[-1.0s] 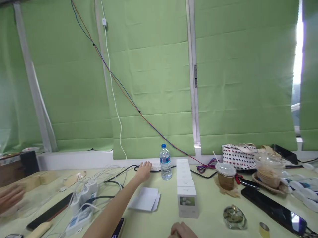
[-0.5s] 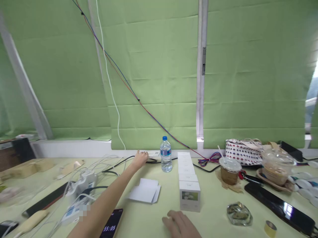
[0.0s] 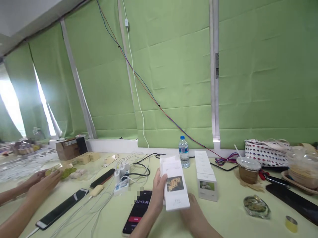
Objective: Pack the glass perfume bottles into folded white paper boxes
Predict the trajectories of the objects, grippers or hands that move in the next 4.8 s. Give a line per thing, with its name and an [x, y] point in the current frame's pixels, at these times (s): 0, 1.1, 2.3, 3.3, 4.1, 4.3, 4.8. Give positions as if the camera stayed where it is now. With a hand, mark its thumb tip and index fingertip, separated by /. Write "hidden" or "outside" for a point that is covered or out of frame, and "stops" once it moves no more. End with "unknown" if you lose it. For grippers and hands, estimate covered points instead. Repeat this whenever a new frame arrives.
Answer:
white paper box with flower picture: [174, 184] [189, 198] [208, 233] [210, 234] [212, 236] stops
white cardboard insert: hidden [210, 230] [225, 207] stops
left hand: [166, 172]/[168, 166] [178, 185]/[173, 172] [206, 216]/[202, 200] [206, 216]/[201, 202] [209, 225]/[202, 194] [207, 221]/[204, 195] [209, 222]/[207, 196]
right hand: [178, 205]/[171, 202] outside/[210, 219] [227, 212]/[222, 214] [220, 210]/[211, 203] [221, 211]/[212, 210] [221, 209]/[213, 211] [220, 211]/[220, 224]

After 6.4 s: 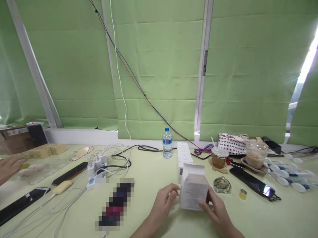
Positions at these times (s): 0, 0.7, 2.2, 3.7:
white paper box with flower picture: [193, 192] [189, 206] [190, 214] [189, 221]
white cardboard insert: [203, 188] [203, 188] [203, 188] [196, 191]
left hand: [177, 191]/[182, 195] [188, 215]/[179, 195] [194, 237]/[179, 181] [164, 187]/[181, 181]
right hand: [200, 200]/[198, 186] [200, 202]/[191, 189] [198, 206]/[187, 199] [203, 193]/[200, 193]

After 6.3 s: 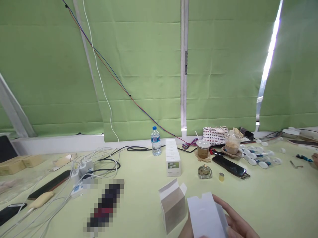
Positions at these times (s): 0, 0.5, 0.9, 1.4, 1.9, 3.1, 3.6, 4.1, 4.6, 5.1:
white paper box with flower picture: [173, 209] [173, 209] [173, 209] [175, 216] [177, 215] [178, 213] [178, 212] [178, 211] [178, 209] [175, 207]
white cardboard insert: [206, 216] [205, 224] [193, 208] [181, 191] [182, 192] [182, 189] [181, 186] [181, 185] [180, 186] [174, 193]

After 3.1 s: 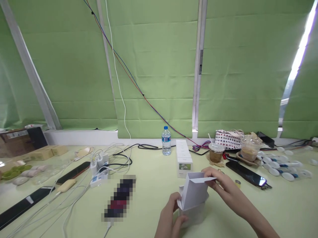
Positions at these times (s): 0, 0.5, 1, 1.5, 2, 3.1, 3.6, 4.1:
white paper box with flower picture: [192, 214] [192, 213] [192, 212] [191, 210] [187, 208] [188, 203] [182, 190] [181, 188]
white cardboard insert: [195, 190] [195, 187] [194, 187] [193, 187] [186, 193] [188, 198] [181, 185] [181, 185]
left hand: [184, 218]/[181, 203] [186, 211]/[180, 199] [186, 209]/[178, 197] [185, 207]/[183, 201] [181, 205]/[178, 193] [180, 204]/[185, 202] [174, 190]/[175, 174] [228, 237]/[230, 222]
right hand: [207, 178]/[207, 185] [209, 168]/[213, 183] [207, 168]/[212, 183] [200, 177]/[201, 180] [195, 193]/[194, 192] [201, 201]/[193, 196] [235, 175]/[238, 169] [234, 188]/[232, 187]

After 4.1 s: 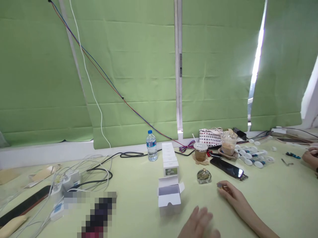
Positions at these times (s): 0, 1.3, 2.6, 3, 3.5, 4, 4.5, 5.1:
left hand: outside/[218, 225] [201, 175]/[203, 169] [201, 177]/[204, 170] [201, 177]/[202, 173] [201, 180]/[200, 175] [202, 177]/[202, 175] [201, 173]/[202, 173] [201, 174]/[201, 175]
right hand: [220, 187]/[218, 186] [214, 173]/[213, 173] [205, 169]/[205, 168] [202, 172]/[201, 171] [201, 175]/[199, 170] [203, 171]/[201, 172] [201, 172]/[199, 173] [217, 176]/[220, 175]

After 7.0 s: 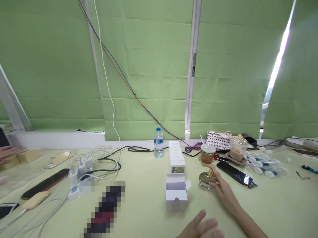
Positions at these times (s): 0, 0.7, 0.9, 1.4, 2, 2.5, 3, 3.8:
white cardboard insert: [176, 192] [177, 195] [177, 198] [178, 200] [175, 196] [175, 186] [175, 185] [175, 187]
round glass perfume bottle: [207, 180] [175, 183] [175, 187] [175, 193] [175, 190] [175, 187] hidden hidden
gold perfume cap: [211, 173] [181, 176] [181, 182] [180, 190] [177, 187] [175, 185] hidden hidden
left hand: [203, 229]/[200, 205] [172, 204]/[170, 187] [174, 202]/[168, 185] [174, 204]/[173, 189] [170, 203]/[178, 191] [170, 201]/[168, 185] [171, 200]/[167, 180] [173, 207]/[164, 186]
right hand: [212, 181]/[211, 166] [185, 185]/[182, 174] [184, 190]/[179, 179] [186, 193]/[176, 186] [184, 195]/[174, 190] [195, 177]/[192, 176] [185, 181]/[187, 180] [178, 180]/[182, 178]

